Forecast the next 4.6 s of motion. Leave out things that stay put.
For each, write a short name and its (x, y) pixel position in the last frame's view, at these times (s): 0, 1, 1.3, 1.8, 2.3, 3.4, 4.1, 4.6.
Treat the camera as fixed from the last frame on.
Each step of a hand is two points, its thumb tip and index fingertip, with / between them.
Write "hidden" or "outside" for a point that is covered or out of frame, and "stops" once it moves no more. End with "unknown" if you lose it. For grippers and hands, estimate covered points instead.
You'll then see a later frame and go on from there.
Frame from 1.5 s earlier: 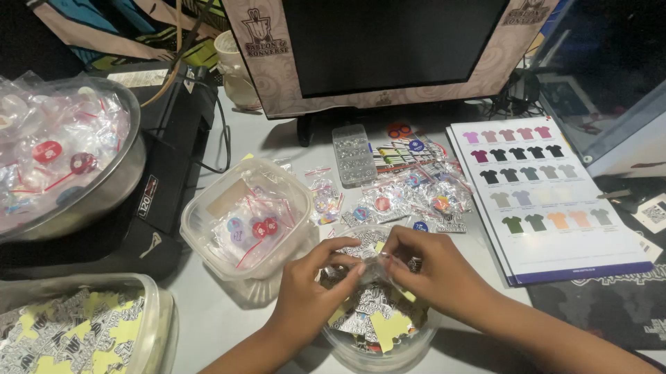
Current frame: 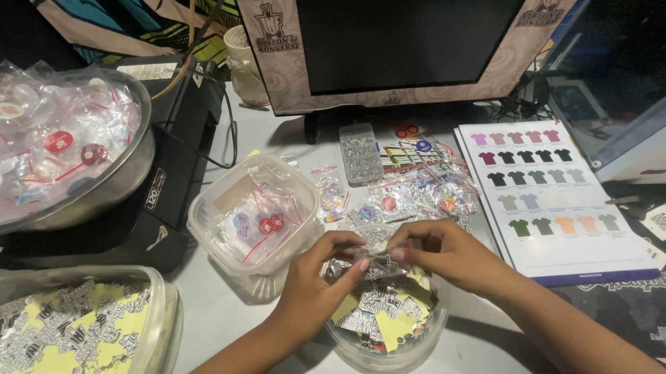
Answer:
small clear zip bag with stickers: (379, 262) (362, 259) (359, 262) (359, 260) (371, 260) (372, 276) (372, 275) (376, 254)
black-and-white logo sticker: hidden hidden (404, 262) (411, 244) (400, 251) (385, 263) (381, 255) hidden
left hand: (365, 263)/(362, 246) (378, 281)/(364, 234) (375, 279)/(367, 236) (373, 274)/(365, 238) (379, 281)/(373, 246) (390, 294)/(376, 253) (392, 292)/(378, 248) (362, 265)/(364, 244)
right hand: (389, 254)/(388, 259) (398, 253)/(394, 236) (399, 282)/(405, 261) (407, 240)/(413, 247) (393, 270)/(392, 248) (379, 273)/(383, 268) (382, 269)/(379, 271) (396, 249)/(405, 249)

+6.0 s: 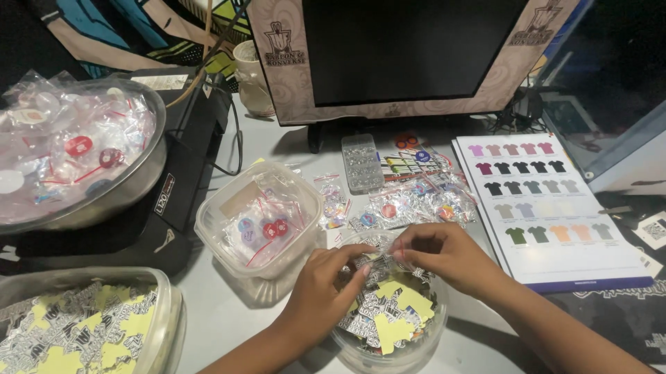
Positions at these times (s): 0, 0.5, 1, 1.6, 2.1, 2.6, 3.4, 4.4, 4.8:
small clear zip bag with stickers: (377, 261) (379, 248) (384, 253) (437, 194) hidden hidden hidden hidden hidden
small clear zip bag with red badge: (271, 231) (271, 231) (271, 231) (271, 231) (271, 231) (266, 221) (390, 233) (397, 247) (380, 241)
left hand: (369, 271)/(374, 251) (366, 265)/(368, 249) (363, 264)/(363, 247) (339, 263)/(336, 243) (268, 220)/(258, 200) (259, 219)/(262, 214) (384, 225)/(384, 225) (405, 262)/(400, 224) (399, 251)/(391, 213)
right hand: (395, 256)/(390, 256) (419, 254)/(405, 210) (403, 259)/(401, 211) (446, 200)/(446, 167) (432, 219)/(439, 208) (434, 225)/(443, 212) (428, 242)/(418, 232) (412, 258)/(402, 243) (419, 244)/(413, 231)

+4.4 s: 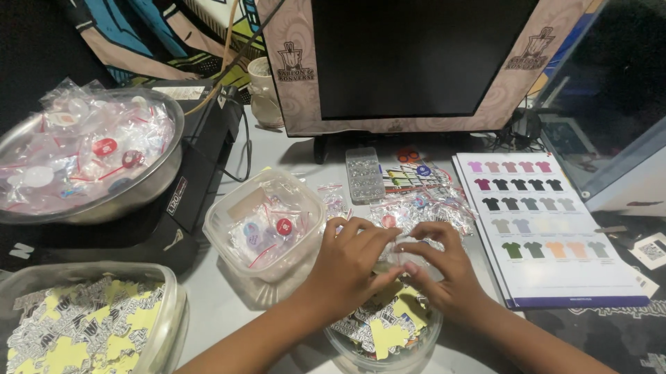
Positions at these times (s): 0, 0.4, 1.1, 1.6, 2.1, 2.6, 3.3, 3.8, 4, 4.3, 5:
small clear zip bag with red badge: (395, 256) (379, 248) (378, 247) (392, 249) (397, 254) (398, 254) (407, 260) (410, 266) (413, 269) (411, 269) (397, 248)
black-and-white logo sticker: hidden (406, 237) (408, 238) (410, 248) (409, 252) (407, 250) hidden hidden hidden hidden hidden
left hand: (402, 269)/(397, 232) (396, 258)/(389, 221) (390, 260)/(391, 220) (394, 257)/(396, 231) (384, 251)/(400, 237) (398, 261)/(404, 235) (406, 269)/(413, 243) (413, 280)/(422, 255) (416, 277)/(426, 258) (410, 280)/(418, 248) (388, 246)/(383, 242)
right hand: (408, 265)/(400, 251) (416, 253)/(411, 240) (421, 239)/(413, 239) (403, 255)/(409, 264) (406, 260)/(419, 266) (407, 258)/(415, 263) (407, 263)/(402, 242) (415, 274)/(421, 273) (410, 273)/(423, 273) (408, 273)/(406, 265) (415, 259)/(410, 232)

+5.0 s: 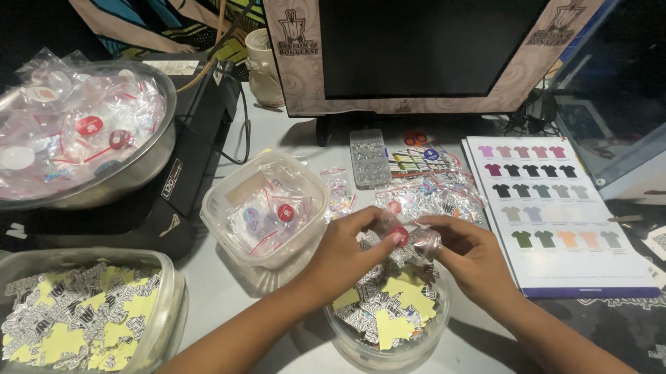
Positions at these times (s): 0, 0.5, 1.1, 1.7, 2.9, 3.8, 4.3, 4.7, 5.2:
small clear zip bag with red badge: (406, 238) (409, 242) (406, 246) (403, 240) (397, 241) (379, 258) (378, 263) (377, 263) (391, 266)
left hand: (398, 237)/(392, 233) (407, 246)/(400, 239) (403, 242)/(400, 239) (401, 237)/(395, 221) (407, 247)/(400, 215) (395, 271)/(382, 238) (395, 275)/(382, 244) (395, 275)/(380, 243) (402, 283)/(394, 250)
right hand: (424, 250)/(419, 221) (417, 245)/(423, 238) (416, 249)/(420, 246) (422, 241)/(413, 234) (411, 256)/(417, 253) (395, 297)/(402, 270) (404, 265)/(397, 260) (428, 238)/(419, 237) (407, 262)/(407, 263)

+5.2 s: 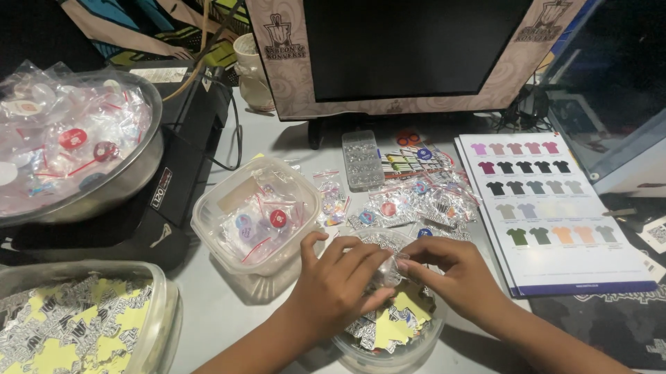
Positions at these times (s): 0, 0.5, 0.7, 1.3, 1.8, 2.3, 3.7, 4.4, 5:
small clear zip bag with red badge: (383, 270) (384, 272) (386, 279) (399, 283) (387, 277) (387, 280) (384, 267) (394, 272) (390, 267)
left hand: (394, 286)/(385, 253) (399, 286)/(386, 250) (398, 287)/(384, 257) (402, 289)/(402, 271) (371, 263)/(370, 224) (390, 286)/(390, 265) (368, 263)/(373, 240) (377, 269)/(381, 249) (380, 272)/(380, 249)
right hand: (399, 265)/(400, 265) (401, 267)/(405, 263) (393, 276)/(402, 274) (406, 280)/(410, 282) (395, 276)/(416, 280) (395, 281)/(417, 286) (404, 267)/(420, 270) (404, 268)/(416, 273) (404, 266)/(404, 269)

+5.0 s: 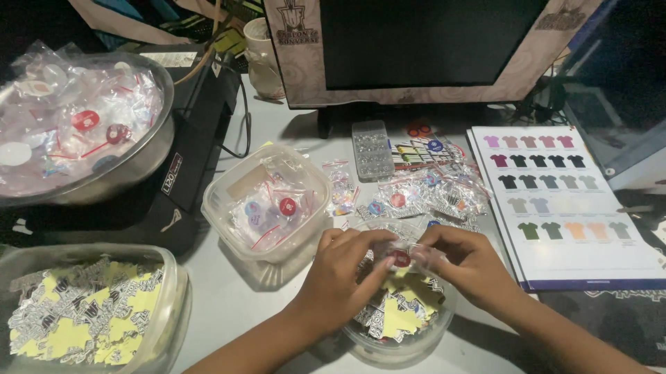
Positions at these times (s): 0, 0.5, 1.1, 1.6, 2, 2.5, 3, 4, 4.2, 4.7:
small clear zip bag with red badge: (402, 258) (412, 274) (387, 267) (375, 258) (374, 257) (391, 262) (387, 258) (412, 278) (411, 275) (397, 273)
black-and-white logo sticker: hidden hidden hidden hidden (412, 250) (415, 245) (418, 246) (422, 260) (432, 256) hidden
left hand: (393, 262)/(393, 240) (422, 286)/(415, 257) (400, 279)/(387, 249) (394, 271)/(382, 231) (393, 267)/(382, 232) (403, 276)/(389, 240) (400, 270)/(383, 237) (427, 292)/(415, 261) (421, 286)/(413, 251) (404, 278)/(403, 248)
right hand: (415, 257)/(415, 260) (411, 271)/(410, 274) (419, 264)/(395, 251) (398, 281)/(400, 259) (419, 254)/(409, 242) (421, 251)/(410, 237) (421, 249)/(408, 243) (417, 277)/(400, 258) (411, 264)/(422, 264) (409, 264)/(424, 265)

